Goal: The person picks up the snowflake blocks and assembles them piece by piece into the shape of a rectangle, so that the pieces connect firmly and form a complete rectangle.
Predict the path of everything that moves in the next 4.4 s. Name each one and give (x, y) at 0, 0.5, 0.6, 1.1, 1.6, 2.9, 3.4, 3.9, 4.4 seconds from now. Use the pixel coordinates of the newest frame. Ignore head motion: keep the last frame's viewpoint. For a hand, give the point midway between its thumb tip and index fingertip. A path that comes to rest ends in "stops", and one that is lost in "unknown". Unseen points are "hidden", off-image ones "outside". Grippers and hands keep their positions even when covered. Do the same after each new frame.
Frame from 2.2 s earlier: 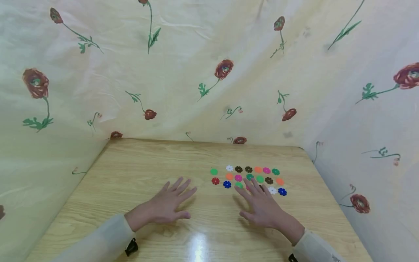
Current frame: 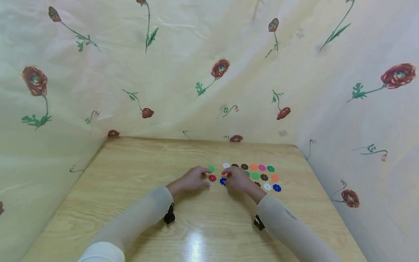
red snowflake block: (212, 178) (213, 178) (213, 177) (213, 178) (210, 181) (211, 183) stops
blue snowflake block: (223, 181) (223, 181) (223, 181) (223, 181) (221, 181) (218, 179) (217, 181) stops
right hand: (230, 180) (230, 182) (229, 182) (229, 183) (229, 183) (224, 182) (222, 184) (220, 186) (223, 182)

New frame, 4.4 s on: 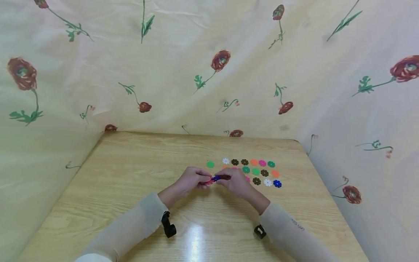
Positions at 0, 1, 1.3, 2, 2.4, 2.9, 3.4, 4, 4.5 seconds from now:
red snowflake block: (209, 182) (207, 182) (207, 182) (208, 183) (208, 182) (208, 184) (206, 186) (208, 188) (213, 193)
light green snowflake block: hidden (234, 178) (233, 178) (227, 182) (222, 181) stops
left hand: (218, 178) (215, 179) (215, 179) (216, 179) (216, 180) (216, 180) (216, 181) (217, 183) (221, 188)
right hand: (223, 179) (241, 179) (240, 181) (236, 181) (229, 179) (228, 179) (226, 180) (225, 178) (225, 176)

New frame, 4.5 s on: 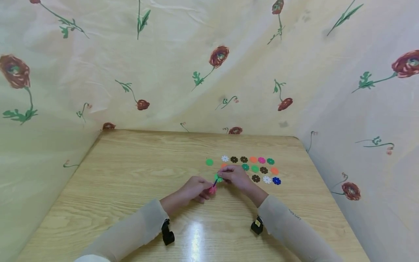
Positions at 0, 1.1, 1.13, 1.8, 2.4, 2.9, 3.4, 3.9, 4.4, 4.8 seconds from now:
orange snowflake block: (224, 166) (223, 167) (223, 167) (223, 169) (216, 172) stops
right hand: (224, 174) (232, 170) (232, 169) (230, 171) (223, 172) stops

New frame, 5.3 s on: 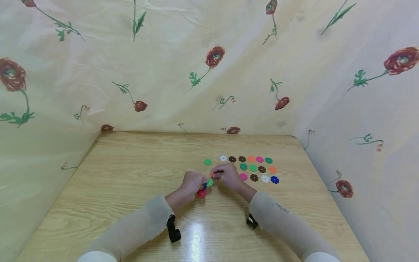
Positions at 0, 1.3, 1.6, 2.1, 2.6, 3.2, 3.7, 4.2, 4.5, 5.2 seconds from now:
red snowflake block: (202, 194) (206, 193) (208, 194) (207, 196) (207, 197) (204, 214) (204, 214) (204, 214) (204, 214) (205, 205)
light green snowflake block: (209, 183) (210, 180) (210, 180) (209, 182) (210, 184) (209, 182) (210, 181) (207, 177) stops
orange snowflake block: (211, 176) (210, 174) (209, 174) (209, 175) (210, 176) (210, 176) (211, 176) (207, 171) stops
pink snowflake block: hidden (232, 166) (227, 171) (214, 167) (212, 170) (211, 171) (211, 170) (207, 166) (203, 164) (204, 165)
right hand: (218, 176) (239, 169) (234, 171) (220, 166) (218, 168) (218, 169) (218, 167) (220, 183) (210, 212) (211, 207)

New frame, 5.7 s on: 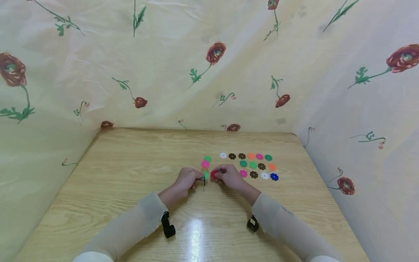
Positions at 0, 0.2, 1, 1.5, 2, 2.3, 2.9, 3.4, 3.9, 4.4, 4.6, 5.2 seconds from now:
red snowflake block: (213, 175) (216, 166) (214, 166) (214, 166) (211, 169) (210, 171) (209, 172) (207, 171) (205, 170) (207, 167) (207, 167) (209, 164)
blue snowflake block: (204, 181) (206, 185) (208, 190) (207, 190) (207, 195) (205, 196) (205, 197) (206, 197) (206, 196) (207, 194) stops
light green snowflake block: (206, 176) (208, 179) (211, 185) (211, 185) (208, 188) (207, 189) (206, 191) (207, 191) (205, 189) (207, 187) (208, 186) (207, 183)
orange snowflake block: (206, 170) (208, 173) (212, 178) (211, 179) (209, 181) (208, 183) (207, 183) (207, 184) (205, 183) (207, 181) (207, 179) (208, 176)
pink snowflake block: (206, 165) (208, 167) (212, 173) (212, 173) (211, 176) (211, 177) (210, 178) (208, 178) (206, 177) (207, 174) (208, 173) (209, 170)
pink snowflake block: (244, 173) (244, 173) (244, 173) (244, 173) (244, 173) (244, 173) (244, 173) (243, 172) (242, 170) (226, 177) (218, 182) (214, 180)
left hand: (210, 176) (213, 180) (216, 184) (216, 184) (216, 179) (216, 178) (215, 179) (215, 178) (213, 177) (214, 175) stops
right hand: (220, 175) (223, 166) (221, 167) (221, 167) (218, 170) (217, 171) (215, 171) (235, 165) (248, 174) (229, 181) (221, 186) (218, 187)

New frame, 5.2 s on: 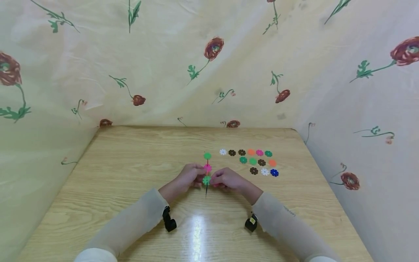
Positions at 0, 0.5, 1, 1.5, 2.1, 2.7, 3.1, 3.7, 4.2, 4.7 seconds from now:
red snowflake block: (208, 162) (210, 158) (203, 152) (202, 152) (202, 152) (203, 152) (204, 154) (205, 155) stops
blue snowflake block: (206, 188) (209, 182) (207, 173) (206, 173) (206, 173) (206, 173) (206, 176) (204, 178) stops
light green snowflake block: (207, 180) (210, 174) (206, 168) (205, 167) (206, 168) (206, 168) (206, 170) (206, 172) stops
orange snowflake block: (208, 174) (210, 169) (205, 162) (204, 162) (204, 162) (204, 163) (204, 165) (205, 166) (205, 167) (207, 169)
pink snowflake block: (208, 168) (210, 163) (203, 157) (203, 157) (203, 157) (203, 157) (204, 159) (205, 161) stops
pink snowflake block: (213, 178) (214, 176) (211, 180) (208, 181) (208, 180) (206, 182) (206, 183) (204, 185) stops
right hand: (217, 184) (220, 178) (217, 181) (214, 181) (215, 180) (215, 180) (218, 180) (239, 170) (256, 166) (260, 172)

